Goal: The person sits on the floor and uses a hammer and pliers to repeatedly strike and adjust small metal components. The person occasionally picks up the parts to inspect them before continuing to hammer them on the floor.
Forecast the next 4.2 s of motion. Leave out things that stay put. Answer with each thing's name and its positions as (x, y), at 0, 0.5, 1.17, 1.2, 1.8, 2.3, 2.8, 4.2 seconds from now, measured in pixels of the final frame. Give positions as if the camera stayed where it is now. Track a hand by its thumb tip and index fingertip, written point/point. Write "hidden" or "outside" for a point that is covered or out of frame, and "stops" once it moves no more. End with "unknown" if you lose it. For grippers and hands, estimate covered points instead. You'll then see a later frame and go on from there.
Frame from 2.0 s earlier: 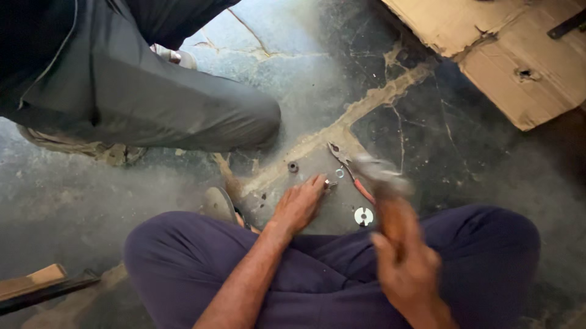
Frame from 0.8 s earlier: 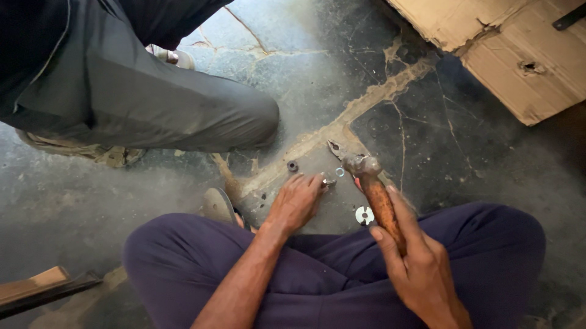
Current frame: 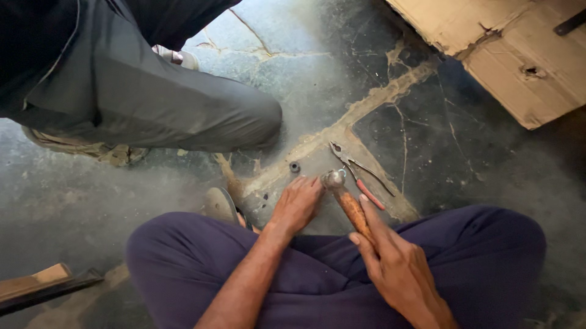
ball-peen hammer with wooden handle: (350, 205) (373, 204) (367, 195) (367, 195) (351, 203) (358, 202) (364, 195) (366, 154)
thin metal punch rod: (326, 182) (327, 181) (322, 179) (322, 180) (323, 181) (323, 182) (319, 180) (325, 163)
right hand: (356, 236)/(367, 197) (367, 235)/(391, 195) (370, 229)/(384, 189) (370, 229)/(385, 189) (355, 234)/(368, 195) (357, 233)/(377, 192) (366, 227)/(381, 191) (365, 170)/(374, 155)

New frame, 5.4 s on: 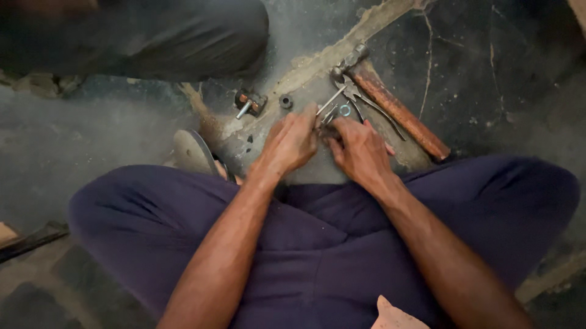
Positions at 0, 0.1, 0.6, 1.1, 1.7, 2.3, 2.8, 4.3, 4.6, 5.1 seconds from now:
thin metal punch rod: (328, 103) (329, 103) (333, 109) (342, 116) (327, 93) (377, 103) (355, 118) (347, 116) stops
small metal bracket: (329, 121) (330, 120) (328, 122) (335, 112) (330, 109) (325, 107) (327, 110) (333, 119) stops
left hand: (315, 126)/(316, 116) (317, 125)/(317, 116) (320, 126)/(319, 118) (313, 138)/(322, 120) (322, 110)/(313, 110) (329, 121)/(317, 96) (315, 129)/(320, 100) (315, 133)/(333, 103) stops
right hand: (326, 137)/(329, 125) (326, 137)/(328, 126) (327, 133)/(330, 129) (336, 131)/(339, 121) (337, 117)/(340, 110) (399, 93)/(382, 98) (368, 105)/(365, 106) (347, 118)/(351, 112) (345, 119)/(349, 113) (343, 121)/(346, 114)

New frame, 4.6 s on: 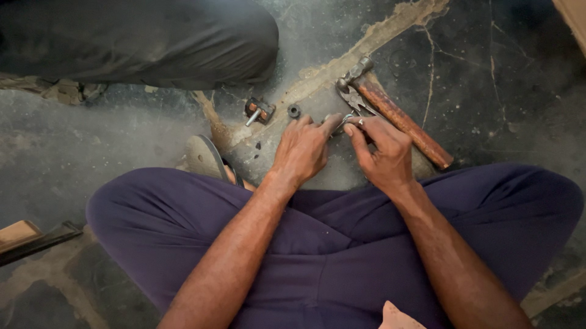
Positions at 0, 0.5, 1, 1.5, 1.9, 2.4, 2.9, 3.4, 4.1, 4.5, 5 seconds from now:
thin metal punch rod: (352, 123) (351, 126) (350, 127) (349, 128) (350, 128) (347, 130) (347, 130) (332, 128) (328, 128) (311, 126) (308, 126)
small metal bracket: (338, 128) (336, 129) (335, 130) (335, 132) (334, 134) (334, 136) (338, 129) (338, 127) (332, 127) (320, 127) (322, 125)
left hand: (320, 140)/(341, 113) (321, 139)/(341, 114) (320, 141)/(341, 114) (321, 143)/(341, 115) (323, 146)/(339, 116) (330, 147)/(337, 117) (339, 139)/(341, 121) (337, 137)/(333, 129) (330, 138)/(321, 130) (319, 138)/(310, 130) (322, 135)/(316, 130)
right hand: (349, 126)/(353, 121) (347, 128)/(350, 121) (346, 128)/(349, 123) (344, 130)/(348, 124) (345, 130)/(348, 125) (343, 133)/(346, 126) (343, 133)/(346, 126) (385, 103)/(389, 91) (383, 95)/(394, 82) (374, 95)/(386, 82) (367, 102)/(386, 82)

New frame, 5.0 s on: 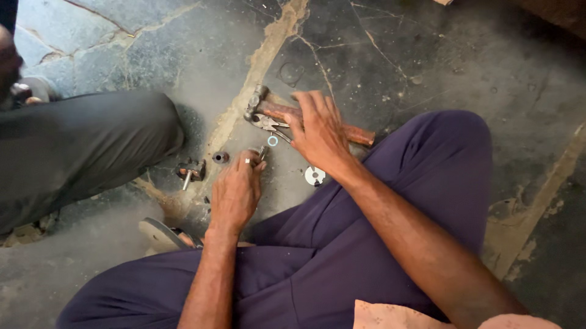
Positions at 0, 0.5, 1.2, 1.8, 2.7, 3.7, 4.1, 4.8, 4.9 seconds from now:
ball-peen hammer with wooden handle: (298, 117) (299, 121) (291, 149) (265, 180) (278, 190) (275, 182) stops
thin metal punch rod: (247, 162) (251, 159) (270, 150) (272, 150) (276, 150) hidden hidden hidden hidden
small metal bracket: (261, 154) (262, 155) (274, 151) hidden hidden hidden hidden hidden hidden
left hand: (263, 164)/(256, 161) (264, 164)/(258, 160) (271, 172)/(266, 158) (272, 163)/(270, 155) stops
right hand: (287, 117)/(294, 93) (299, 126)/(292, 101) (326, 156)/(329, 114) (315, 186)/(302, 144) (323, 187)/(318, 149) (320, 190)/(313, 150) stops

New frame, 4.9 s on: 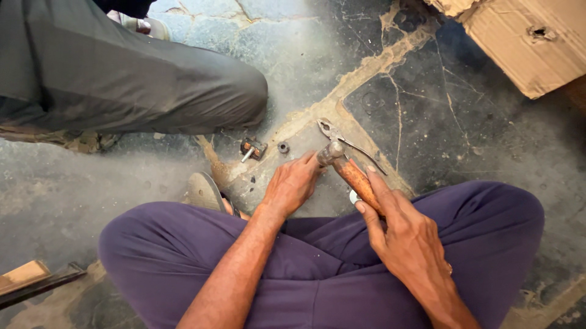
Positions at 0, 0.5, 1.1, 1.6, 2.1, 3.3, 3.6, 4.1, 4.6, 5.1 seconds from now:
ball-peen hammer with wooden handle: (354, 178) (353, 180) (353, 184) (401, 197) (391, 185) (416, 191) (387, 191) (383, 190) (349, 188) (393, 178)
right hand: (362, 206)/(371, 167) (359, 206)/(371, 169) (360, 210)/(371, 170) (389, 213)/(422, 181) (389, 214)/(417, 174) (400, 214)/(438, 178) (382, 214)/(410, 179) (377, 212)/(403, 176) (356, 215)/(364, 173) (390, 207)/(419, 166)

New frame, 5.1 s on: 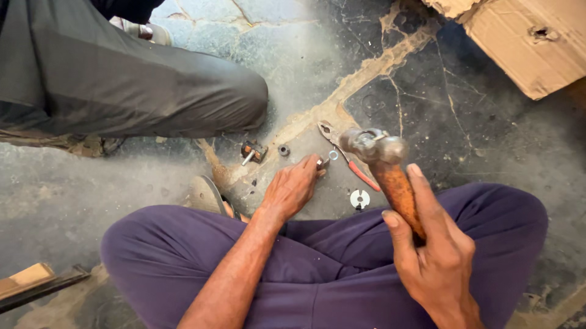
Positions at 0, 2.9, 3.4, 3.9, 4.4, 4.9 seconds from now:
ball-peen hammer with wooden handle: (392, 182) hidden hidden (441, 168) (371, 191) (349, 191)
thin metal punch rod: (319, 163) hidden hidden hidden (332, 163) hidden
left hand: (322, 172)/(315, 167) (360, 150)/(353, 147) (358, 151)/(353, 147) (336, 176)/(346, 161) (321, 175)/(325, 165) (317, 174)/(318, 167)

